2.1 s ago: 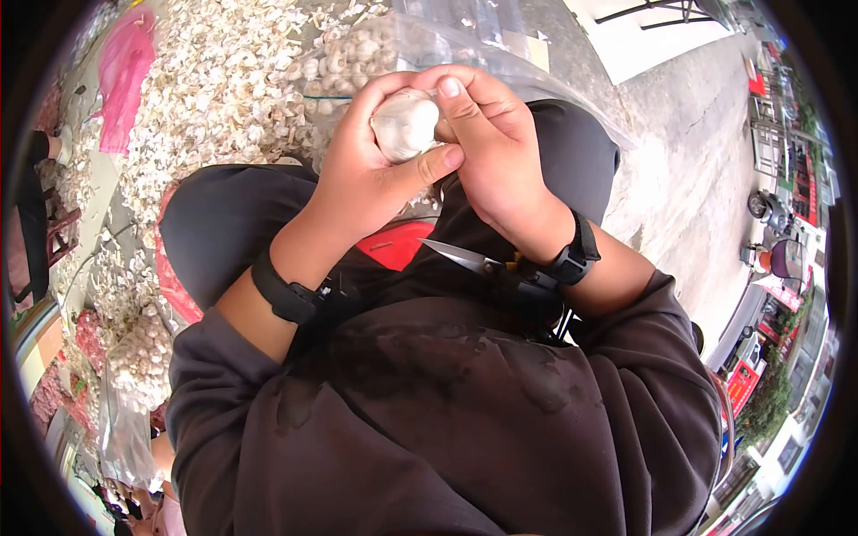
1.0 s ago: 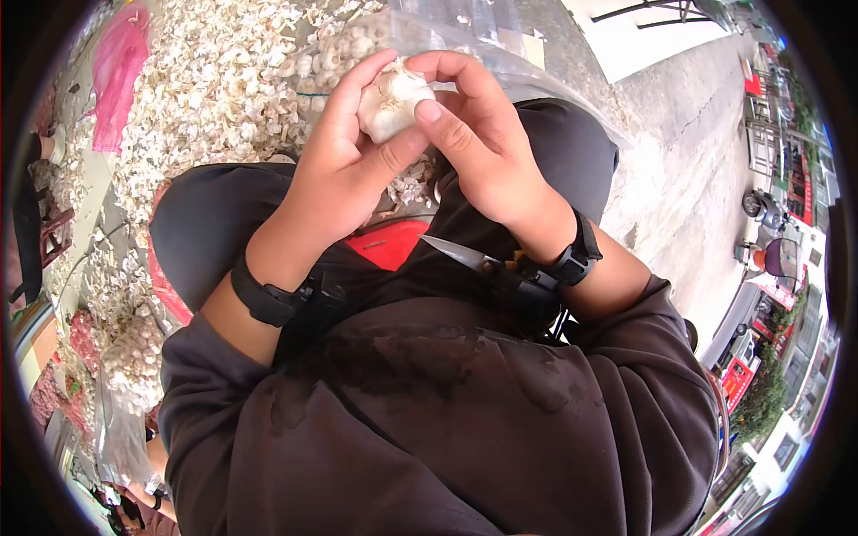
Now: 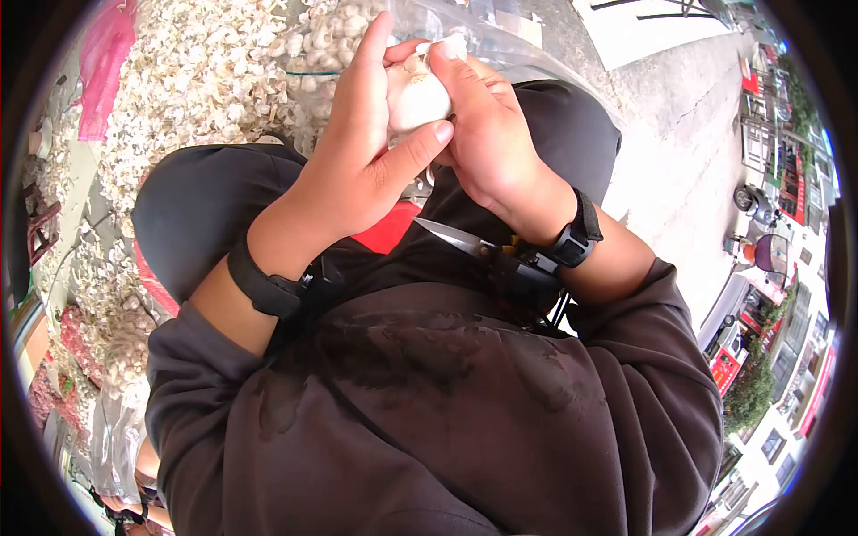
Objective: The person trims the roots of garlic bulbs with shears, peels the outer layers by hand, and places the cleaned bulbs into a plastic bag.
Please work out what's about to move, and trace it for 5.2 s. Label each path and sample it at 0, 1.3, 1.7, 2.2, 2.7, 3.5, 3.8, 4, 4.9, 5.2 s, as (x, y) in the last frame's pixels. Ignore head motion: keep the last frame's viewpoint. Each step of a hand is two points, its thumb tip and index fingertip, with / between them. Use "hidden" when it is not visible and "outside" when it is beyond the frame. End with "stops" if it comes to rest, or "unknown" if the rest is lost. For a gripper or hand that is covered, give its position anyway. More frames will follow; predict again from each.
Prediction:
white garlic bulb: (417, 96) (358, 95) (367, 90) (380, 100) (352, 93) (389, 114) (405, 117) (503, 131) hidden hidden
shears with red and yellow handles: (493, 249) (493, 249) (493, 249) (493, 249) (493, 249) (493, 249) (493, 249) (493, 249) (508, 275) (509, 274)
clear plastic bag of garlic: (432, 33) (432, 33) (432, 33) (432, 33) (432, 33) (432, 33) (432, 33) (432, 33) (432, 33) (414, 55)
left hand: (434, 124)/(391, 20) (333, 66)/(366, 48) (415, 85)/(390, 63) (441, 112)/(407, 76) (319, 58)/(354, 50) (352, 54)/(404, 112) (357, 50)/(414, 115) (446, 124)/(441, 142) (461, 269)/(473, 264) (463, 269)/(473, 255)
right hand: (439, 51)/(391, 68) (372, 129)/(374, 79) (388, 109)/(390, 76) (407, 122)/(403, 97) (370, 127)/(380, 96) (411, 93)/(412, 48) (396, 163)/(371, 84) (468, 162)/(477, 91) (581, 127)/(580, 106) (575, 79)/(563, 60)

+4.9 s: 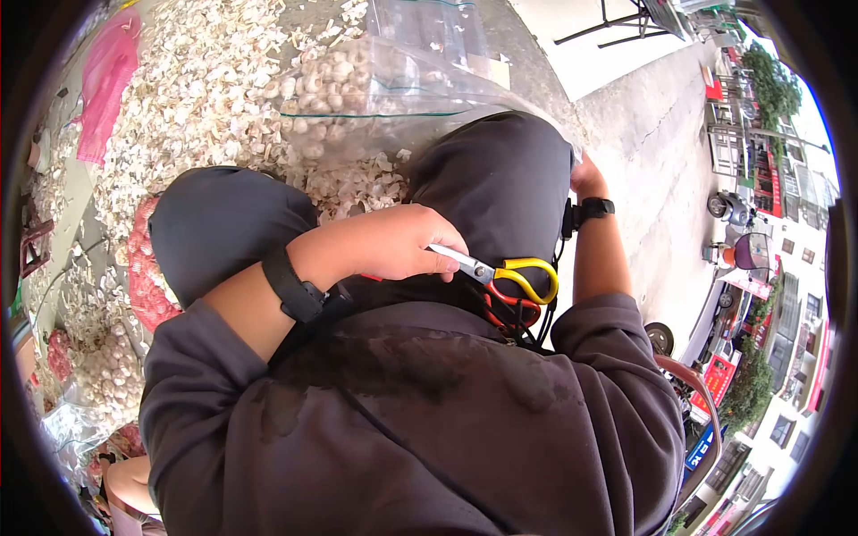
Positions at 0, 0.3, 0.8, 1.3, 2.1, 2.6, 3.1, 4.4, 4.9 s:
white garlic bulb: hidden hidden hidden hidden hidden hidden (136, 259) (242, 80) (234, 86)
shears with red and yellow handles: (491, 276) (490, 275) (484, 274) (482, 275) (483, 269) (474, 261) (488, 210) (374, 124) (380, 132)
left hand: (450, 270)/(460, 268) (452, 271)/(459, 261) (446, 273)/(444, 261) (438, 271)/(434, 253) (180, 287)/(178, 280) (188, 258)/(182, 270) (146, 250)/(137, 251) (298, 95)/(239, 72) (265, 100)/(255, 42)
right hand: (546, 154)/(544, 135) (537, 110)/(526, 95) (516, 83)/(508, 92) (509, 101)/(491, 79) (488, 282)/(486, 247) (487, 290)/(462, 244) (492, 245)/(481, 206) (380, 194)/(369, 98) (392, 205)/(363, 112)

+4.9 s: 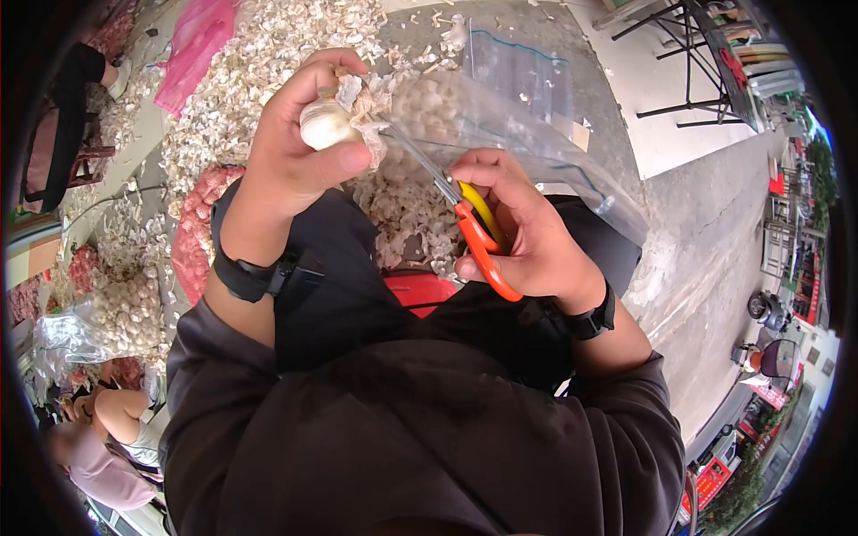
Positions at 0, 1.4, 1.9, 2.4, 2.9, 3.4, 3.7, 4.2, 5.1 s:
white garlic bulb: (330, 123) (372, 141) (399, 124) (399, 119) (386, 136) (409, 193) (428, 206) (449, 182) (437, 203)
shears with red and yellow handles: (459, 204) (453, 207) (471, 196) (526, 143) (607, 269) (575, 278) (589, 288) stops
left hand: (360, 155)/(357, 77) (402, 170)/(372, 130) (417, 150)/(413, 112) (417, 129)/(421, 99) (413, 157)/(421, 99) (407, 179)/(447, 173) (395, 157)/(449, 183) (407, 147)/(468, 129) (406, 168)/(467, 160)
right hand: (452, 272)/(447, 181) (454, 264)/(455, 180) (461, 222)/(474, 177) (481, 175)/(525, 117) (596, 322)/(617, 270) (538, 309)/(557, 287) (405, 240)/(433, 211) (442, 190)/(443, 164) (432, 183)/(411, 187)

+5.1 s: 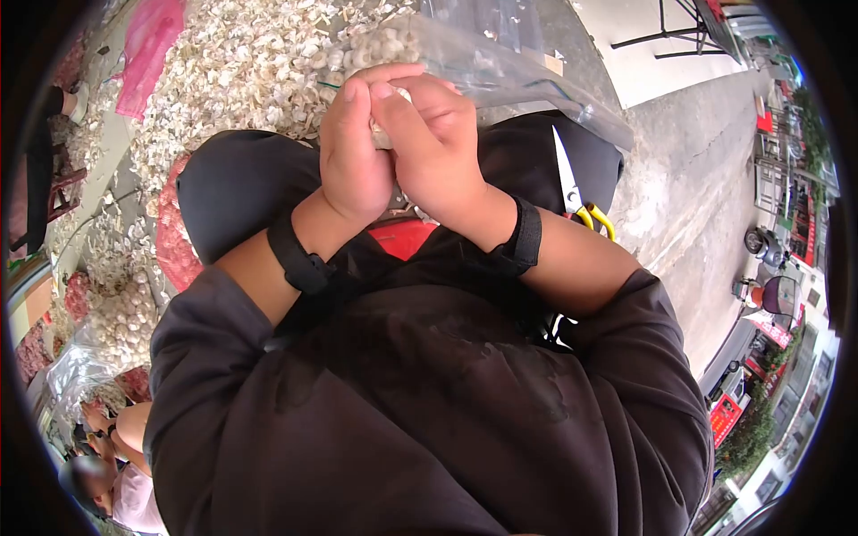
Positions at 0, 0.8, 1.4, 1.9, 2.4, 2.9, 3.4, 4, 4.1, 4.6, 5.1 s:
white garlic bulb: (389, 115) (374, 65) (388, 93) (376, 100) (368, 109) (380, 56) (355, 51) (358, 69) (360, 70) (351, 58) (366, 66)
left hand: (349, 83)/(417, 69) (346, 61)/(371, 36) (353, 65)/(380, 55) (332, 66)/(418, 69) (331, 82)/(415, 80) (359, 78)/(364, 30) (358, 81)/(342, 22) (369, 90)/(364, 33) (369, 91)/(364, 34) (352, 71)/(351, 22) (377, 86)/(368, 32)
right hand: (378, 93)/(359, 104) (393, 71)/(376, 43) (373, 77)/(374, 71) (351, 95)/(352, 89) (379, 80)/(351, 85) (413, 62)/(379, 22) (376, 70)/(384, 21) (389, 87)/(382, 53) (390, 85)/(385, 58) (380, 80)/(386, 60) (394, 84)/(407, 76)

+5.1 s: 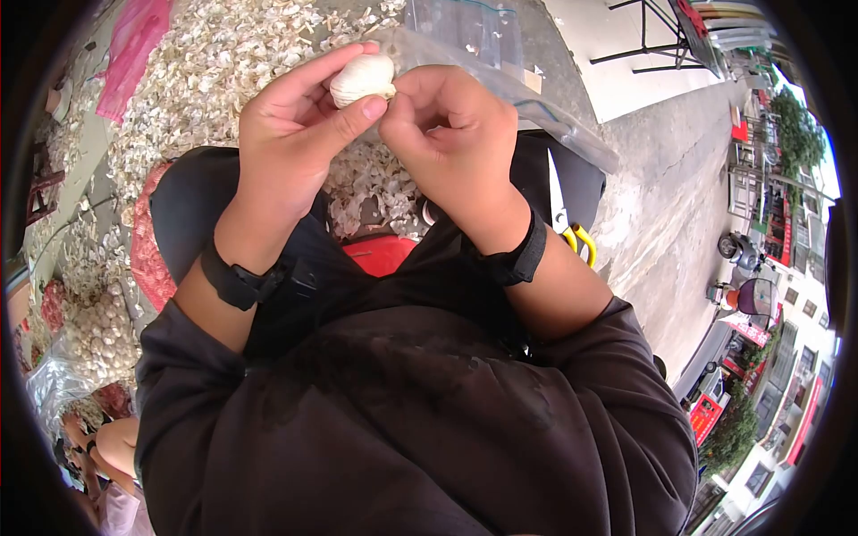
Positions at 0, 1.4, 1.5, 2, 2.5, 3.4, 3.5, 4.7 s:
white garlic bulb: (362, 82) (352, 92) (356, 99) (382, 113) (367, 130) (347, 113) (342, 122) (373, 138)
left hand: (372, 104)/(366, 46) (313, 57)/(376, 57) (308, 57)/(373, 59) (405, 130)/(395, 72) (342, 116)/(356, 90) (270, 74)/(353, 58) (262, 61)/(365, 61) (340, 90)/(410, 72)
right hand: (389, 102)/(404, 95) (418, 85)/(410, 49) (385, 101)/(379, 49) (395, 74)/(389, 62) (381, 97)/(349, 103) (366, 105)/(353, 80) (343, 127)/(345, 99) (396, 90)/(355, 117)

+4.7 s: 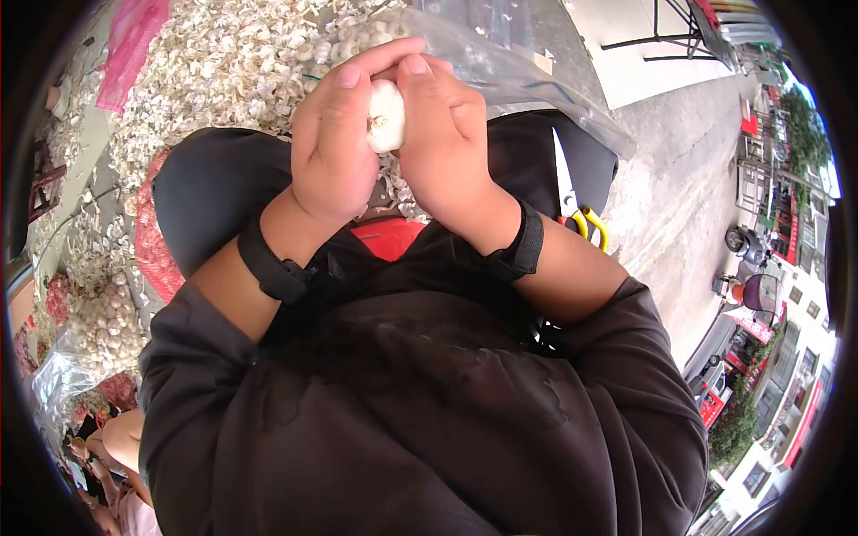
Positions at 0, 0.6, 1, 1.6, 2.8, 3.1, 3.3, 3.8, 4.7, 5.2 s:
white garlic bulb: (383, 115) (380, 98) (395, 92) (407, 98) (386, 107) (394, 96) (386, 86) (369, 66) (352, 92) (369, 112)
left hand: (348, 64)/(423, 46) (312, 53)/(393, 74) (357, 67)/(386, 79) (353, 64)/(404, 88) (351, 65)/(406, 82) (351, 60)/(420, 71) (340, 54)/(411, 78) (336, 42)/(379, 51) (356, 67)/(366, 71) (373, 86)/(387, 88)
right hand: (408, 64)/(364, 94) (433, 49)/(395, 49) (375, 73)/(353, 57) (440, 47)/(381, 54) (390, 69)/(369, 74) (430, 59)/(382, 75) (424, 52)/(379, 71) (366, 81)/(367, 82) (386, 125)/(382, 64) (368, 176)/(411, 56)

